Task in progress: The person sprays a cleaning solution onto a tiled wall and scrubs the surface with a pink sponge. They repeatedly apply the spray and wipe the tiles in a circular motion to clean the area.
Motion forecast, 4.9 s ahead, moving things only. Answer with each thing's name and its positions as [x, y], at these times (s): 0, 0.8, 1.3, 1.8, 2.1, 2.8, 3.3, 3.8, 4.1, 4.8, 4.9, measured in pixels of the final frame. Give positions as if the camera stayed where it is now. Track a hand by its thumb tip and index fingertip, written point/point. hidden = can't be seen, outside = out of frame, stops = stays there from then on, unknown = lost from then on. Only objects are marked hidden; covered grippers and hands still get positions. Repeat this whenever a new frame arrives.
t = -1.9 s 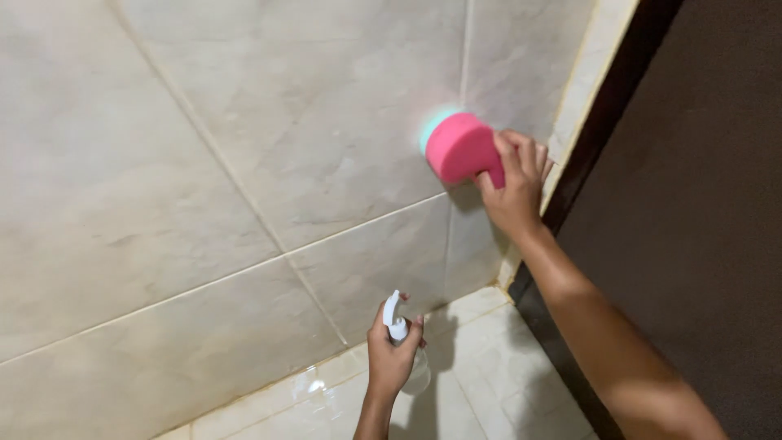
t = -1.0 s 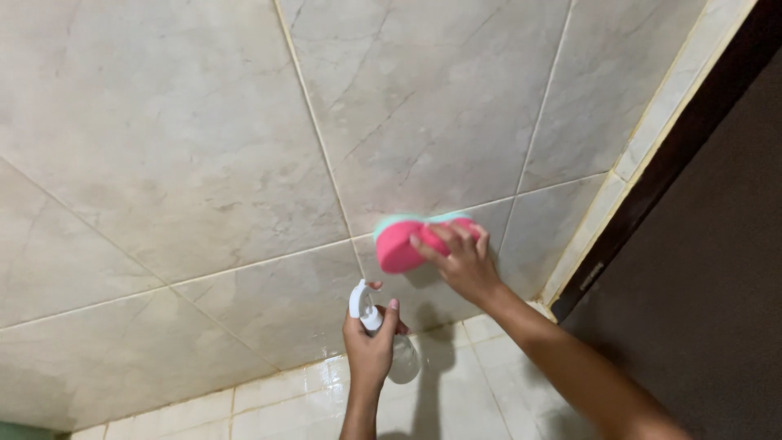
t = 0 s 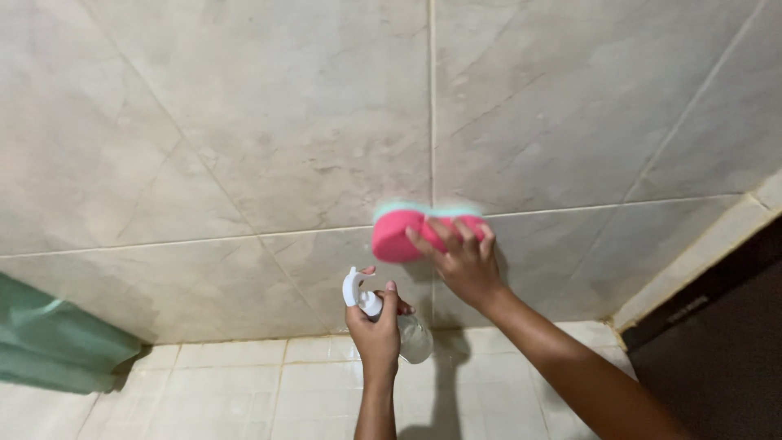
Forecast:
pink sponge with mint scrub layer: [425, 233] [424, 179] [433, 282] [462, 230] [471, 239] [480, 296] [463, 270] [477, 301] stops
clear spray bottle with white trigger: [397, 323] [391, 356] [396, 349] [437, 390] [446, 391] [440, 384] [454, 380] [449, 384] stops
left hand: [391, 284]/[375, 268] [400, 313]/[393, 312] [396, 306]/[376, 288] [445, 349]/[436, 341] [453, 351]/[441, 342] [448, 346]/[436, 335] [461, 343]/[449, 329] stops
right hand: [437, 248]/[413, 228] [440, 202]/[418, 169] [444, 297]/[408, 289] [473, 243]/[446, 229] [485, 253]/[457, 237] [491, 304]/[457, 302] [477, 283]/[448, 270] [494, 310]/[459, 303] [489, 307]/[456, 301] [486, 320]/[456, 305] [484, 320]/[456, 304]

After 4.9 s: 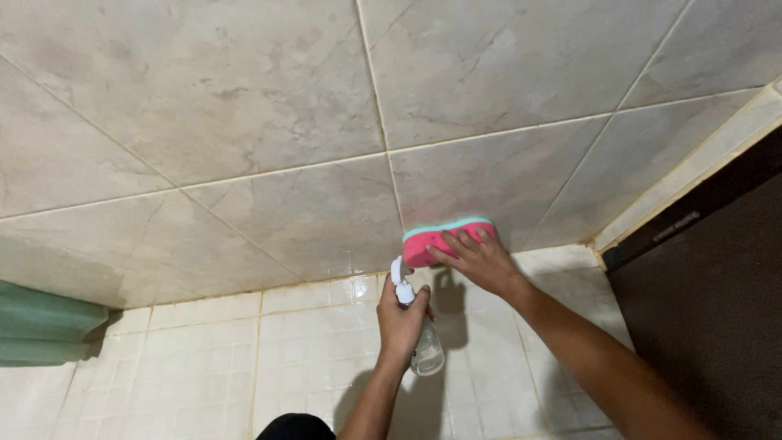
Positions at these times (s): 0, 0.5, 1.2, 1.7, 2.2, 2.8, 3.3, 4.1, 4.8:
pink sponge with mint scrub layer: [448, 242] [408, 210] [440, 245] [492, 225] [508, 240] [407, 233] [436, 241] [432, 250] [382, 206]
clear spray bottle with white trigger: [418, 329] [421, 331] [419, 336] [433, 347] [444, 345] [430, 341] [394, 352] [402, 327] [403, 330]
left hand: [427, 288]/[415, 272] [431, 291]/[421, 276] [427, 297]/[416, 280] [446, 310]/[437, 294] [458, 311]/[449, 295] [437, 303]/[425, 288] [393, 308]/[386, 312] [401, 287]/[385, 276] [399, 290]/[383, 281]
right hand: [460, 257]/[428, 244] [423, 229]/[390, 221] [452, 262]/[425, 254] [491, 237]/[467, 229] [511, 258]/[490, 246] [415, 252]/[390, 244] [446, 255]/[419, 250] [439, 264]/[412, 258] [395, 224]/[364, 218]

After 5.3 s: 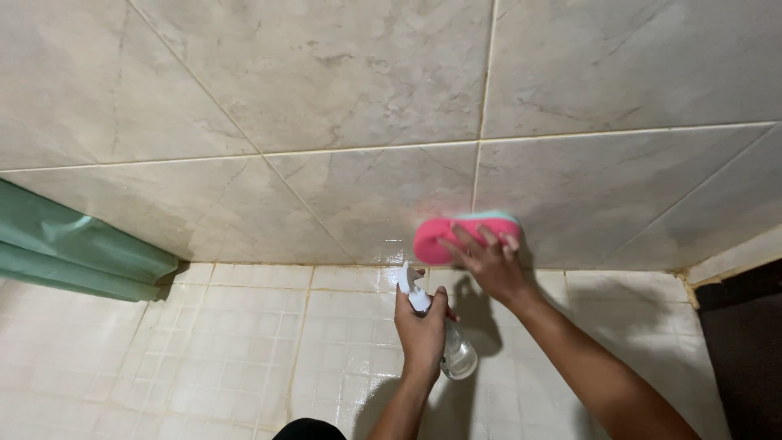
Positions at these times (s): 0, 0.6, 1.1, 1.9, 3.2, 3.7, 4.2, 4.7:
pink sponge with mint scrub layer: [466, 238] [456, 202] [458, 235] [440, 245] [422, 228] [359, 152] [357, 150] [372, 150]
clear spray bottle with white trigger: [442, 332] [455, 327] [432, 323] [409, 320] [398, 312] [382, 298] [379, 281] [388, 279]
left hand: [442, 289]/[425, 272] [451, 284]/[436, 272] [425, 282]/[409, 267] [399, 278]/[386, 268] [386, 267]/[380, 268] [367, 255]/[349, 245] [365, 242]/[349, 231] [387, 242]/[372, 230]
right hand: [470, 251]/[442, 239] [463, 228]/[436, 210] [465, 249]/[436, 234] [446, 267]/[418, 251] [434, 247]/[399, 234] [383, 179]/[340, 160] [375, 174]/[344, 150] [390, 174]/[356, 141]

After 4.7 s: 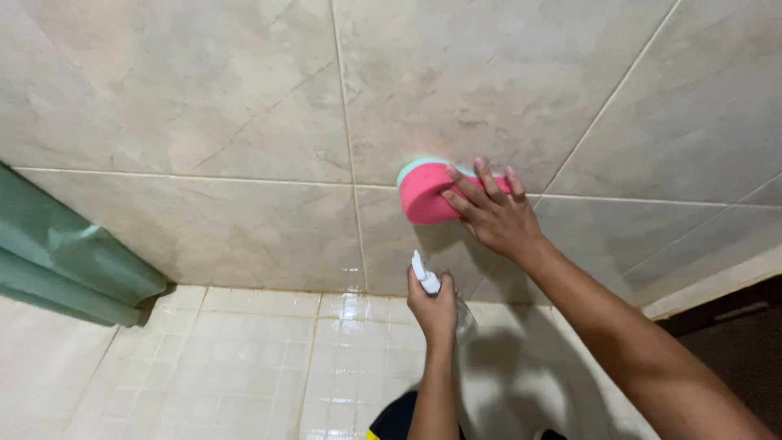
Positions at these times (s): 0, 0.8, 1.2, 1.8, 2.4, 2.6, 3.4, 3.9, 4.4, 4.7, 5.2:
pink sponge with mint scrub layer: [448, 192] [415, 214] [422, 254] [398, 179] [424, 263] [424, 261] [380, 218] [415, 269] [370, 177] [373, 209] [415, 273]
clear spray bottle with white trigger: [446, 303] [395, 303] [379, 309] [391, 320] [352, 339] [356, 335] [360, 329] [363, 326] [377, 328] [364, 327] [367, 322]
left hand: [446, 270]/[431, 259] [394, 269]/[380, 252] [380, 276]/[367, 257] [396, 283]/[391, 284] [362, 296]/[347, 281] [366, 294]/[353, 280] [363, 291]/[352, 284] [370, 286]/[358, 274] [387, 290]/[378, 289] [367, 287]/[359, 287] [372, 283]/[360, 276]
right hand: [457, 213]/[443, 183] [421, 230]/[401, 216] [429, 268]/[403, 256] [415, 194]/[388, 179] [433, 281]/[401, 274] [433, 278]/[404, 266] [390, 231]/[362, 221] [422, 290]/[395, 276] [395, 193]/[363, 174] [379, 225]/[351, 215] [421, 294]/[397, 278]

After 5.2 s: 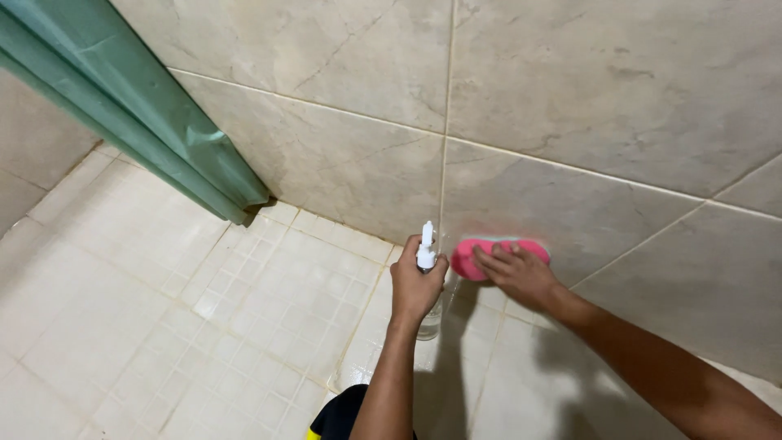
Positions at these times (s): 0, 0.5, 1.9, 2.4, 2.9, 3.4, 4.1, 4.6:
pink sponge with mint scrub layer: [499, 258] [473, 176] [457, 199] [498, 267] [467, 112] [438, 161] [432, 144] [435, 154]
clear spray bottle with white trigger: [428, 293] [435, 303] [409, 306] [408, 305] [419, 305] [403, 296] [408, 292] [403, 296]
left hand: [444, 255]/[434, 244] [457, 270]/[449, 261] [431, 269]/[423, 255] [431, 267]/[422, 254] [438, 267]/[431, 251] [417, 253]/[407, 245] [420, 251]/[409, 237] [414, 253]/[407, 252]
right hand: [498, 281]/[476, 257] [484, 194]/[458, 168] [461, 217]/[434, 196] [502, 283]/[477, 262] [482, 141]/[459, 103] [447, 181]/[415, 158] [454, 163]/[419, 139] [445, 173]/[412, 149]

